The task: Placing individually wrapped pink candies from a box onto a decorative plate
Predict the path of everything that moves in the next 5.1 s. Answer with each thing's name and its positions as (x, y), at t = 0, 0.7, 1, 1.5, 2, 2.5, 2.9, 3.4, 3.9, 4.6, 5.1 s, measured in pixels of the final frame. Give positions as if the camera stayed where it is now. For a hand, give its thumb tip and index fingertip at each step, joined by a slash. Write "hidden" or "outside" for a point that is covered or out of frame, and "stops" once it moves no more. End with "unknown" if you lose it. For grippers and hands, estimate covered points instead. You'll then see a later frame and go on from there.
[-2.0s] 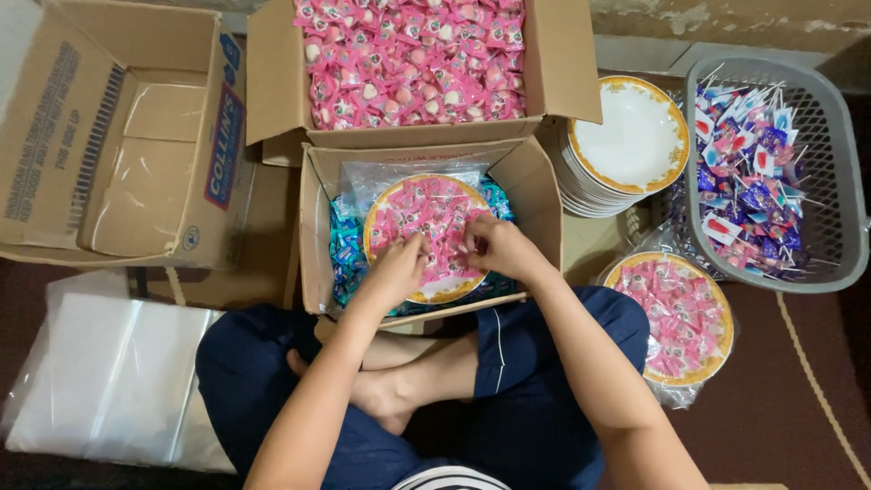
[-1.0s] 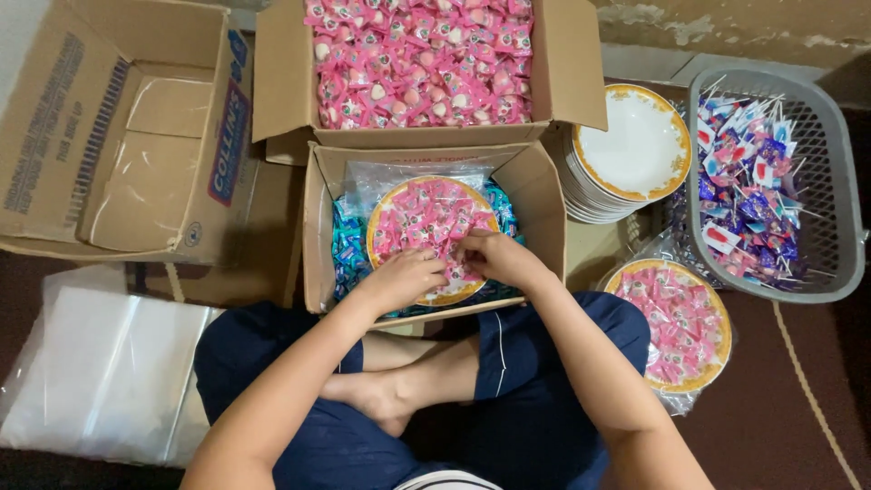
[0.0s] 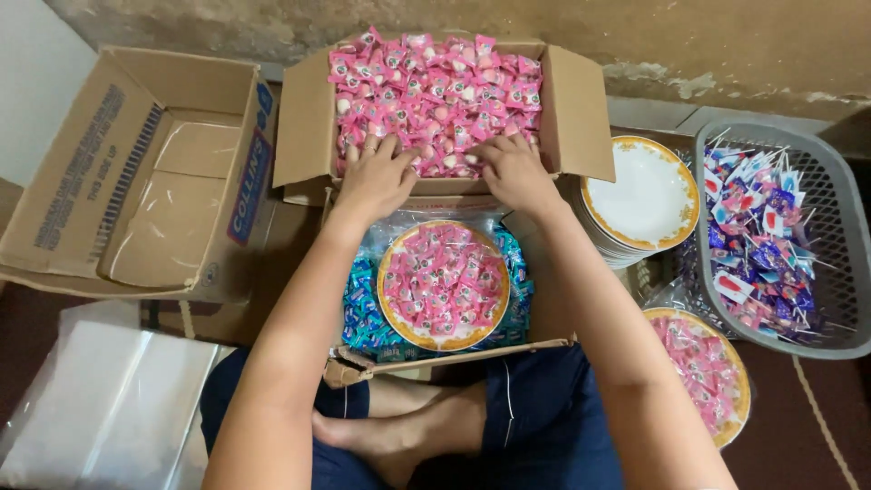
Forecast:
pink wrapped candy: hidden (506, 182) (487, 282) (483, 293) (485, 290) hidden hidden hidden hidden hidden hidden
pink wrapped candy: hidden (411, 171) (410, 174) (442, 260) (414, 297) hidden hidden hidden hidden hidden hidden
pink wrapped candy: hidden hidden hidden hidden hidden hidden (494, 165) (495, 202) (481, 266) hidden hidden
pink wrapped candy: hidden hidden hidden hidden hidden hidden (404, 158) (404, 173) (413, 261) hidden hidden
left hand: (412, 169)/(417, 157) (422, 185)/(413, 158) (415, 185)/(416, 172) (448, 273)/(451, 270) (427, 309)/(421, 302) (405, 172)/(396, 157) (422, 181)/(412, 172) (398, 193)/(403, 179) (417, 275)/(424, 261) (410, 226)/(412, 214) (422, 196)/(413, 157)
right hand: (487, 168)/(474, 155) (522, 183)/(524, 179) (486, 305)/(485, 299) (487, 313)/(488, 310) (487, 302)/(488, 299) (513, 163)/(509, 153) (498, 172)/(492, 159) (497, 210)/(505, 180) (479, 287)/(477, 266) (496, 230)/(499, 228) (489, 163)/(487, 151)

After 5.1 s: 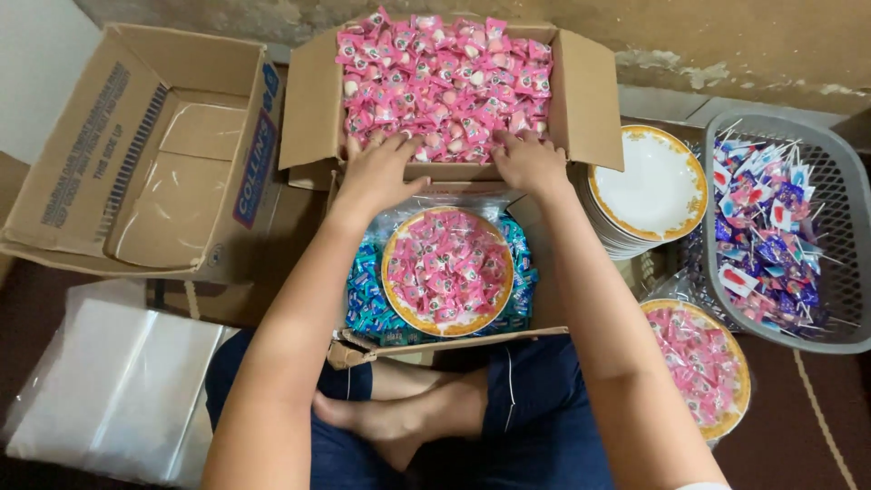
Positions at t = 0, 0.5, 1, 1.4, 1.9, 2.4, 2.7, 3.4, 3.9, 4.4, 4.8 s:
pink wrapped candy: hidden (506, 139) (491, 226) (497, 257) (492, 260) (492, 260) (493, 261) hidden hidden hidden hidden
pink wrapped candy: hidden (405, 143) (408, 148) (440, 244) (415, 277) hidden hidden hidden hidden hidden hidden
pink wrapped candy: hidden hidden hidden hidden hidden hidden hidden hidden hidden (423, 134) (437, 200)
left hand: (430, 179)/(422, 140) (416, 175)/(413, 161) (400, 170)/(404, 164) (446, 256)/(448, 245) (420, 296)/(423, 281) (420, 316)/(421, 284) (416, 301)/(415, 287) (411, 264)/(416, 243) (427, 149)/(435, 133) (430, 149)/(432, 125) (438, 211)/(440, 183)
right hand: (497, 147)/(496, 136) (508, 143)/(508, 133) (496, 234)/(493, 218) (504, 268)/(496, 253) (498, 272)/(494, 253) (499, 272)/(494, 254) (503, 267)/(496, 251) (511, 238)/(516, 227) (504, 138)/(510, 128) (509, 146)/(513, 137) (505, 144)/(513, 143)

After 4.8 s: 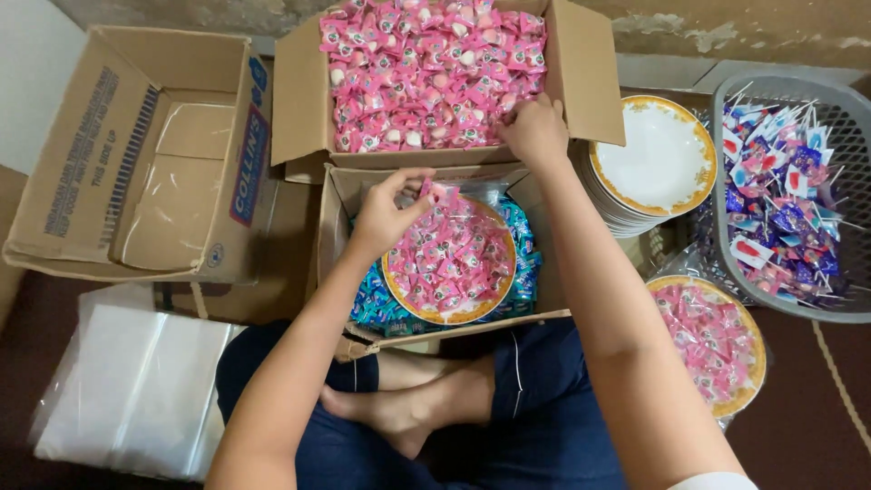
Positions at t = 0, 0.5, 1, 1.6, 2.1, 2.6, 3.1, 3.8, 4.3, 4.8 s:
pink wrapped candy: (430, 191) (472, 272) hidden hidden hidden hidden hidden hidden hidden hidden
pink wrapped candy: (506, 117) (530, 132) (505, 275) (491, 278) hidden hidden hidden hidden hidden hidden
pink wrapped candy: hidden hidden hidden hidden hidden hidden hidden (502, 112) (495, 188) (479, 248)
left hand: (431, 202)/(432, 173) (467, 281)/(473, 279) (461, 318)/(465, 307) (451, 318)/(446, 299) (455, 302)/(452, 292) (449, 294)/(451, 278) (422, 172)/(416, 154) (416, 165)/(416, 149) (416, 164)/(411, 145) (430, 260)/(443, 241)
right hand: (500, 127)/(509, 126) (531, 135)/(529, 136) (510, 277)/(510, 272) (488, 288)/(495, 281) (483, 300)/(486, 296) (480, 297)/(488, 291) (525, 131)/(528, 119) (506, 118)/(508, 108) (508, 179)/(507, 165) (485, 255)/(480, 244)

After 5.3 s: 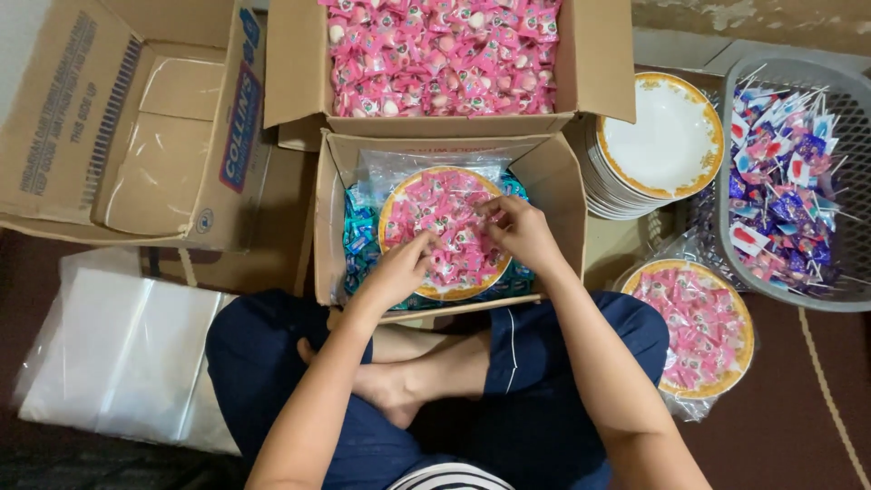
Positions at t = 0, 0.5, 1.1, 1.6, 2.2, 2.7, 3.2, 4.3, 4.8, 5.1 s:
pink wrapped candy: hidden hidden hidden (532, 79) (527, 168) (506, 247) (500, 242) hidden hidden hidden
pink wrapped candy: hidden hidden hidden (400, 106) (393, 188) (410, 235) (414, 240) hidden hidden hidden
left hand: (433, 267)/(443, 251) (433, 273)/(432, 267) (416, 141)/(402, 97) (403, 133)/(406, 116) (393, 194)/(393, 183) (423, 241)/(416, 233) (424, 242)/(413, 238) (422, 274)/(410, 278) (426, 293)/(439, 288) (420, 284)/(436, 283)
right hand: (492, 228)/(483, 212) (508, 210)/(503, 202) (539, 90)/(536, 51) (532, 93)/(524, 75) (535, 174)/(532, 156) (505, 250)/(508, 243) (501, 245)/(502, 241) (481, 283)/(468, 278) (479, 290)/(458, 284) (480, 294)/(455, 276)

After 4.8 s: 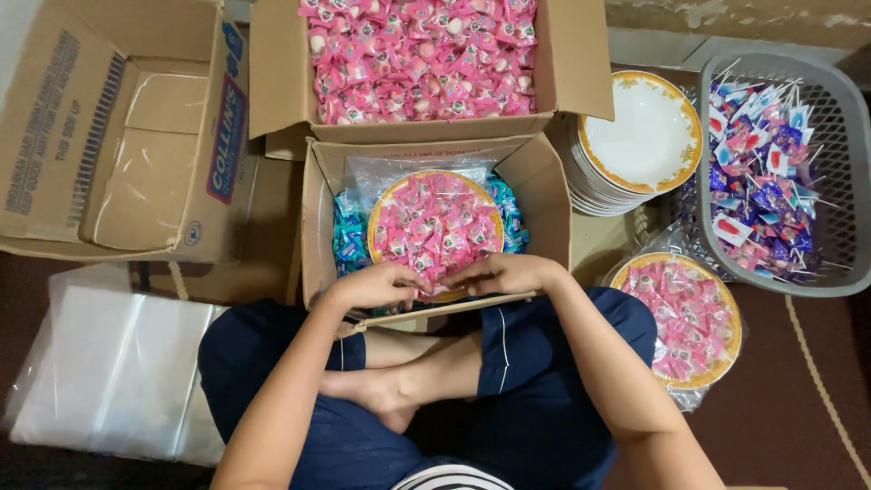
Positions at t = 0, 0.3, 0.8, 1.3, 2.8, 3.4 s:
left hand: (413, 295)/(427, 290) (407, 286)/(424, 285) (388, 239)/(396, 231) (396, 215)/(388, 216) (383, 213)/(377, 206) (410, 227)/(385, 206)
right hand: (467, 290)/(446, 285) (467, 294)/(442, 278) (472, 250)/(461, 242) (499, 231)/(497, 220) (512, 240)/(529, 203) (532, 234)/(531, 205)

